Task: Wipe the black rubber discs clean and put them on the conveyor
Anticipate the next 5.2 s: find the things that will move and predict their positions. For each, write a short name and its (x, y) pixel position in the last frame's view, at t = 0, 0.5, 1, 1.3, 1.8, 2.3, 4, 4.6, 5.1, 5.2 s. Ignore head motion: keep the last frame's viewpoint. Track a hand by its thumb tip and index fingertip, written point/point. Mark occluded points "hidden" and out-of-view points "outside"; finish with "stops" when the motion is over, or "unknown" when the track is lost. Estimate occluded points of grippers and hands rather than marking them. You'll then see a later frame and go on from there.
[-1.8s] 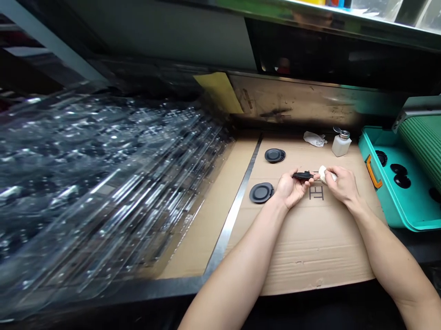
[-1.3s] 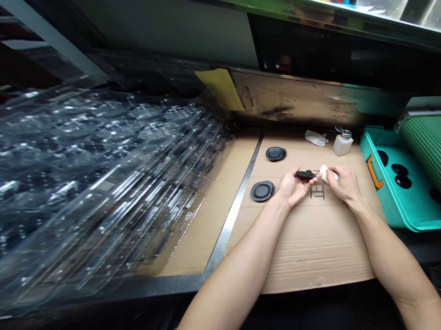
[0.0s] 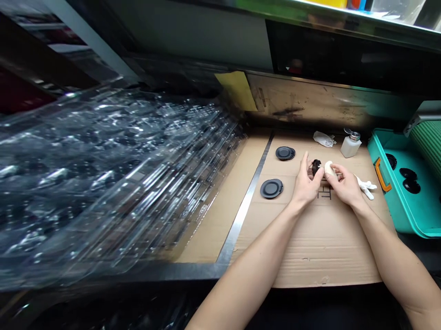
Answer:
black rubber disc: (316, 168) (315, 173) (308, 175) (262, 187) (276, 187) (275, 185) (270, 186) stops
black rubber disc: hidden hidden hidden hidden hidden hidden (401, 148) (316, 175) (318, 171) (319, 171)
cream half-round sponge: (329, 170) (323, 171) (328, 176) (328, 177) (328, 177) (328, 177) hidden (324, 173) (315, 176) (327, 162)
left hand: (324, 170)/(313, 155) (310, 165)/(320, 165) (302, 164)/(308, 162) (270, 179)/(261, 174) (284, 197)/(278, 180) (283, 194)/(278, 180) (415, 146)/(408, 136) (317, 162)/(324, 167) (313, 163)/(322, 159) (315, 163)/(324, 160)
right hand: (328, 175)/(329, 167) (318, 182)/(316, 172) (327, 182)/(325, 175) (325, 183)/(325, 179) stops

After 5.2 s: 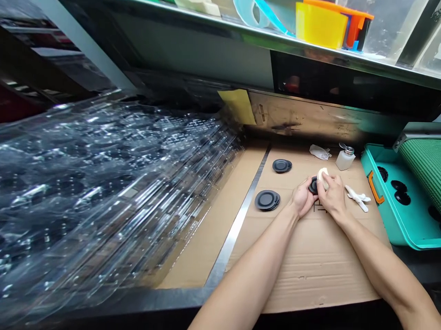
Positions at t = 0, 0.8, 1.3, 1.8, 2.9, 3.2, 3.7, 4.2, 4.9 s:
black rubber disc: (315, 185) (314, 185) (317, 188) (317, 189) (315, 189) (309, 184) (308, 181) (313, 184) (327, 193)
cream half-round sponge: (322, 176) (323, 193) (320, 201) (326, 179) (334, 180) (327, 191) (334, 194) stops
small white swab: hidden hidden hidden hidden hidden hidden (346, 189) (340, 179) (349, 148)
left hand: (311, 177)/(319, 174) (310, 177)/(318, 176) (314, 178)/(321, 178) (312, 180)/(320, 180) (310, 179)/(319, 180) (304, 179)/(312, 171) (299, 172)/(314, 176) (304, 171)/(318, 176) (320, 175)/(331, 185)
right hand: (315, 190)/(315, 179) (318, 200)/(320, 187) (318, 195)/(318, 194) (321, 183)/(322, 180) (331, 180)/(333, 177) (333, 187)/(331, 183) (350, 192)/(348, 192) (342, 183)/(339, 181) (353, 149)/(350, 150)

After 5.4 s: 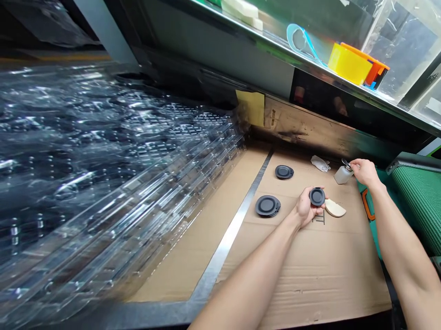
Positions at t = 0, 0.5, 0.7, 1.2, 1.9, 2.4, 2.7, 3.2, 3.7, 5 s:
black rubber disc: (317, 196) (322, 203) (323, 206) (325, 211) (326, 211) (326, 210) (326, 210) (314, 197) stops
small white swab: (348, 164) hidden hidden hidden (325, 199) (326, 202) (326, 203) (339, 200) (337, 200) (344, 198)
left hand: (313, 185)/(324, 188) (320, 186)/(325, 206) (322, 189)/(326, 211) (327, 194)/(326, 215) (326, 194)/(327, 217) (326, 194)/(327, 218) (326, 194)/(328, 218) (310, 190)/(322, 194) (305, 185)/(320, 193) (311, 188)/(324, 190)
right hand: (353, 166)/(349, 166) (327, 197)/(323, 196) (327, 200)/(325, 202) (327, 202)/(327, 207) (327, 202)/(326, 207) (326, 202)/(325, 206) (326, 202)/(325, 206) (336, 198)/(334, 203) (333, 197)/(331, 200) (345, 201)/(343, 197)

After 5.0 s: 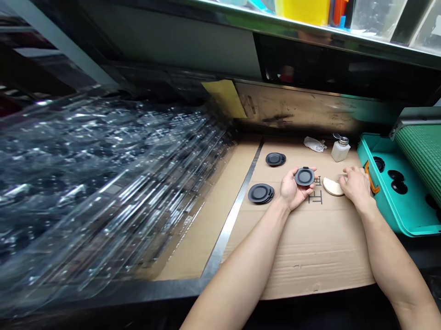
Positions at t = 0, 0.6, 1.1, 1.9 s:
black rubber disc: (305, 177) (310, 176) (309, 178) (316, 177)
cream half-round sponge: (332, 187) (307, 182) (325, 170) hidden
left hand: (301, 169)/(316, 169) (300, 168)/(312, 165) (309, 169)/(311, 165) (329, 186)/(310, 162)
right hand: (343, 177)/(342, 173) (309, 186)/(309, 175) (321, 179)/(321, 170) (323, 184)/(321, 179)

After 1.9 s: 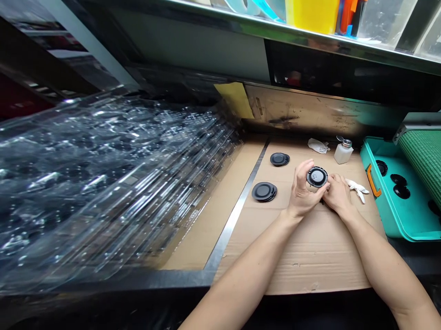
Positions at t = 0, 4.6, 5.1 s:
left hand: (329, 186)/(312, 162) outside unknown

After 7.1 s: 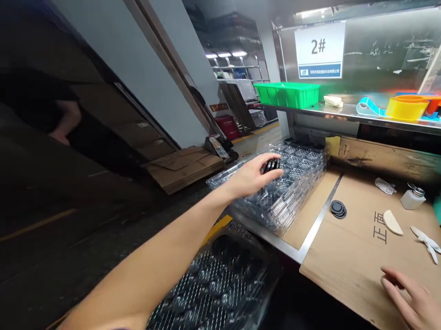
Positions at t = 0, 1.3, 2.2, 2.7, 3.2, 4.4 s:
black rubber disc: (271, 166) (296, 144) hidden hidden hidden hidden
small stack of black rubber discs: (269, 167) (296, 144) hidden hidden hidden hidden
black rubber disc: hidden hidden hidden hidden outside (368, 212)
cream half-round sponge: (393, 222) (393, 222) (393, 222) hidden hidden (375, 209)
left hand: (282, 173)/(281, 160) (305, 152)/(298, 144) unknown
right hand: (376, 271)/(371, 262) (345, 238)/(341, 239) (353, 234)/(350, 237) unknown

